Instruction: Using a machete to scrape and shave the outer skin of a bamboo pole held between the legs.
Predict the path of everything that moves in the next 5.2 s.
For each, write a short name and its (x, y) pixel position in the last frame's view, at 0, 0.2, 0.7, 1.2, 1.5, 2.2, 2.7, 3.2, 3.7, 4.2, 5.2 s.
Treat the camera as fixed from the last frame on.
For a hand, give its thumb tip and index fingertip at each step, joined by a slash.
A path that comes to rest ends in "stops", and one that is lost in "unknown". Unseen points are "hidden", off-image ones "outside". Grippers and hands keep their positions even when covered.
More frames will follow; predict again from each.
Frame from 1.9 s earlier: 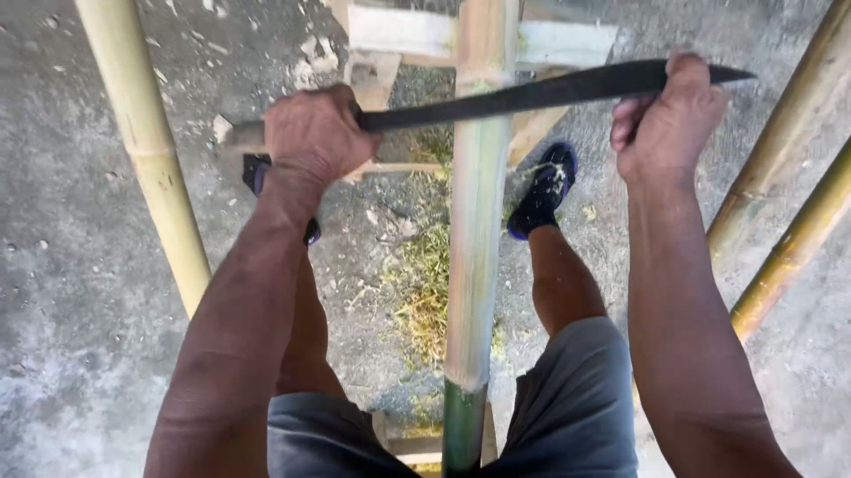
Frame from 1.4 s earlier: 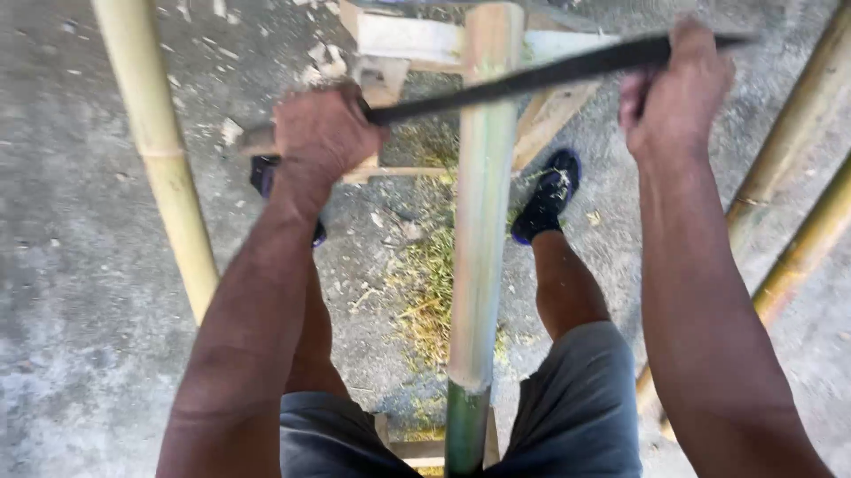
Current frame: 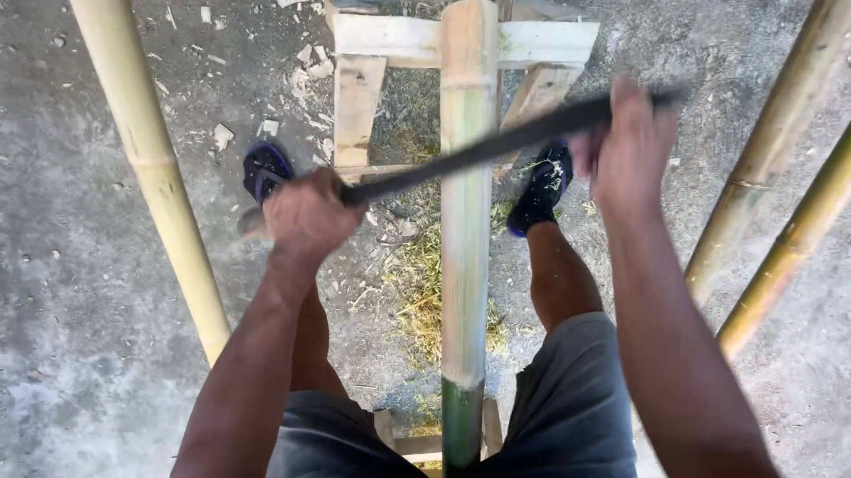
machete with dark blade and wooden handle: (463, 158) (467, 215) (477, 101) (467, 85) (441, 223) (460, 174) (463, 257) (482, 238) (466, 167) (446, 147) (483, 78)
left hand: (362, 194)/(336, 193) (362, 219)/(337, 226) (366, 156)/(344, 155) (365, 156)/(337, 151) (354, 223)/(317, 236) (356, 181)/(326, 183) (357, 250)/(337, 261) (370, 238)/(344, 246) (366, 181)/(336, 184) (356, 151)/(327, 156) (367, 145)/(339, 145)
right hand: (629, 74)/(595, 106) (628, 155)/(596, 185) (646, 13)/(606, 53) outside/(596, 29) (618, 165)/(591, 183) (635, 126)/(609, 146) (625, 212)/(600, 234) (629, 192)/(599, 212) (634, 113)/(609, 127) (637, 84)/(601, 105) (648, 1)/(613, 38)

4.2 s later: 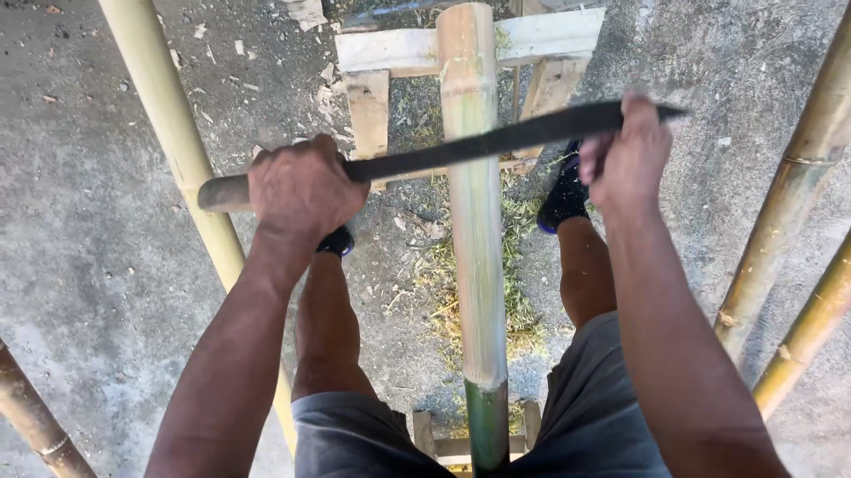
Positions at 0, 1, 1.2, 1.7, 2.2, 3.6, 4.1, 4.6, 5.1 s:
machete with dark blade and wooden handle: (444, 154) (477, 83) (472, 98) (385, 104) (392, 199) outside outside outside outside
partly scraped green and brown bamboo pole: (479, 242) (479, 242) (479, 242) (479, 242) (488, 254) (500, 276) (500, 276) (500, 276) (507, 287)
left hand: (358, 165)/(331, 172) (371, 158)/(345, 161) (366, 163)/(340, 169) (379, 161)/(363, 178) (399, 328)/(398, 340) outside outside outside outside
right hand: (639, 74)/(602, 99) outside/(607, 29) outside/(600, 36) (476, 142)/(520, 80) (462, 6)/(484, 1) (390, 465)/(398, 450) (577, 472)/(594, 448) outside (516, 467)/(520, 427)

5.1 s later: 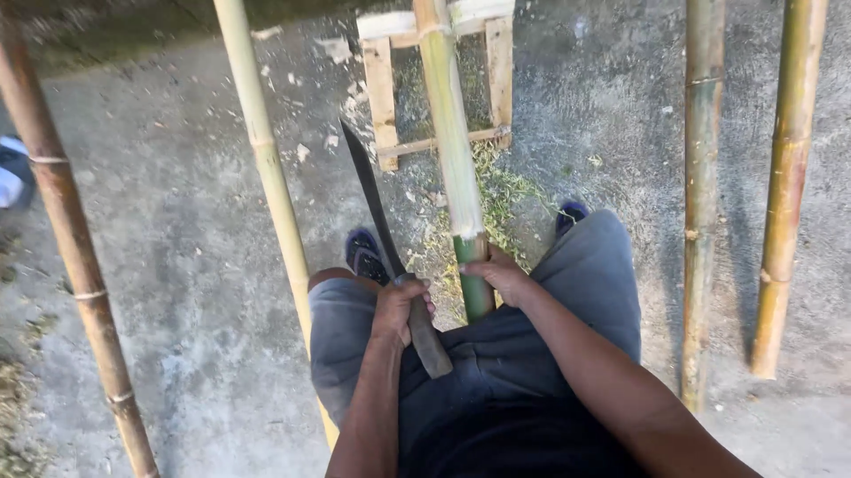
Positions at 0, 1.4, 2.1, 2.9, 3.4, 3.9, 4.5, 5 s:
machete with dark blade and wooden handle: (388, 250) (408, 220) (410, 232) (399, 227) (382, 246) (390, 235) (318, 236) (342, 256)
partly scraped green and brown bamboo pole: (456, 162) (439, 120) (442, 120) (432, 123) (438, 168) (441, 172) (446, 199) (446, 199)
left hand: (425, 285)/(423, 289) (437, 259)/(430, 259) (441, 269)/(432, 272) (434, 263)/(426, 267) (403, 252)/(409, 264) (406, 249)/(411, 257) (350, 282)/(358, 282) (368, 273)/(367, 272)
right hand: (462, 271)/(468, 255) (417, 162)/(446, 162) (442, 247)/(444, 246) (427, 199)/(438, 195) (437, 233)/(457, 224) (457, 255)/(472, 243) (564, 451)/(567, 438) unknown

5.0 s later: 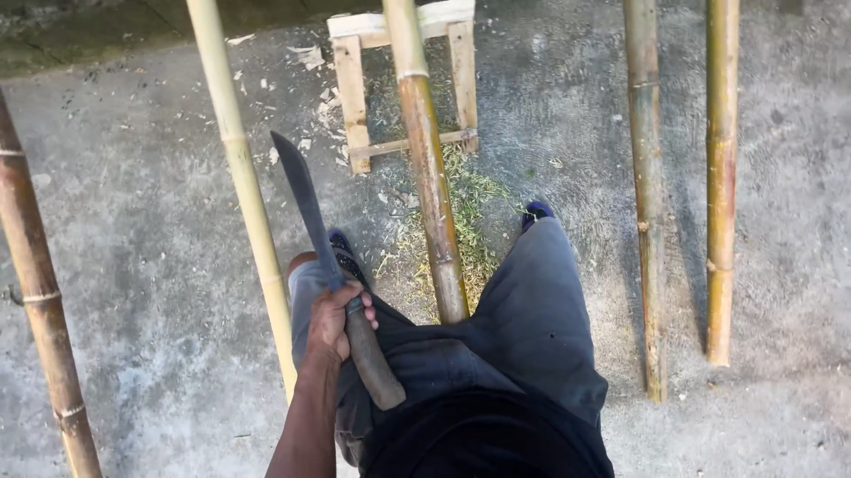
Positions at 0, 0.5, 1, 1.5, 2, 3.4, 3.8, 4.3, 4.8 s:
machete with dark blade and wooden handle: (330, 268) (328, 279) (333, 278) (344, 279) (335, 268) (346, 285) (350, 285) (353, 185) (419, 138)
partly scraped green and brown bamboo pole: (428, 165) (428, 165) (428, 165) (428, 165) (429, 180) stops
left hand: (357, 283)/(355, 283) (351, 291)/(351, 292) (360, 292)/(361, 292) (368, 290)/(369, 290) (363, 286)/(363, 287) (369, 296)/(369, 297) (372, 294)/(372, 295) (382, 252)/(374, 247) (366, 175)/(351, 171)

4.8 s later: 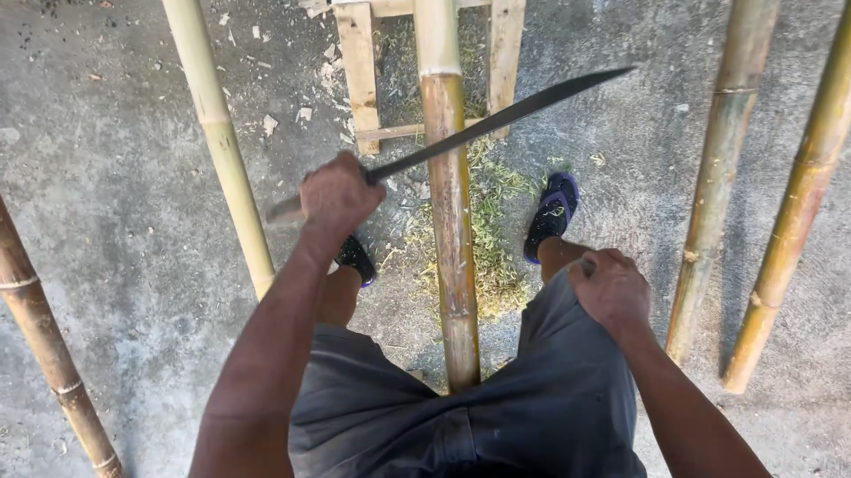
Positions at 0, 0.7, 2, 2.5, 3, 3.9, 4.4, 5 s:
machete with dark blade and wooden handle: (449, 142) (422, 137) (435, 93) (427, 97) (438, 110) (463, 108) (465, 92) (461, 95)
partly scraped green and brown bamboo pole: (449, 197) (449, 197) (439, 183) (440, 184) (441, 182) (447, 179) (449, 182) (451, 145)
left hand: (375, 190)/(355, 182) (376, 120)/(355, 117) (364, 111)/(351, 104) (361, 100)/(350, 102) (363, 104)/(354, 106) (374, 111)/(365, 111) (381, 117)/(368, 115) (386, 126)/(371, 106)
right hand: (574, 268)/(585, 258) (568, 262)/(578, 252) (414, 231)/(435, 213) (414, 231)/(438, 213) (416, 231)/(439, 213) (418, 230)/(438, 211) (422, 230)/(444, 210) (427, 231)/(449, 212)

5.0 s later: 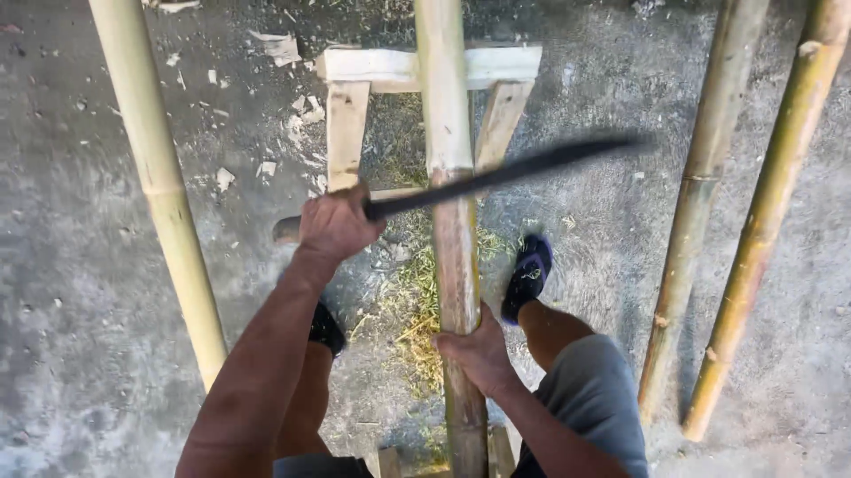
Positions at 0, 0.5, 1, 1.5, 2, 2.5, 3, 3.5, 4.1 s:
machete with dark blade and wooden handle: (463, 187) (460, 198) (474, 151) (454, 138) (495, 190) (447, 126) (427, 136) (443, 164) (403, 212)
partly scraped green and brown bamboo pole: (455, 239) (451, 253) (457, 260) (458, 262) (462, 267) (461, 261) (452, 261) stops
left hand: (384, 223)/(364, 198) (382, 219)/(363, 205) (399, 224)/(388, 220) (408, 226)/(396, 217) (401, 244)/(385, 235) (393, 222)/(379, 211) (405, 235)/(390, 230) (383, 242)/(367, 235) (360, 218)/(340, 215)

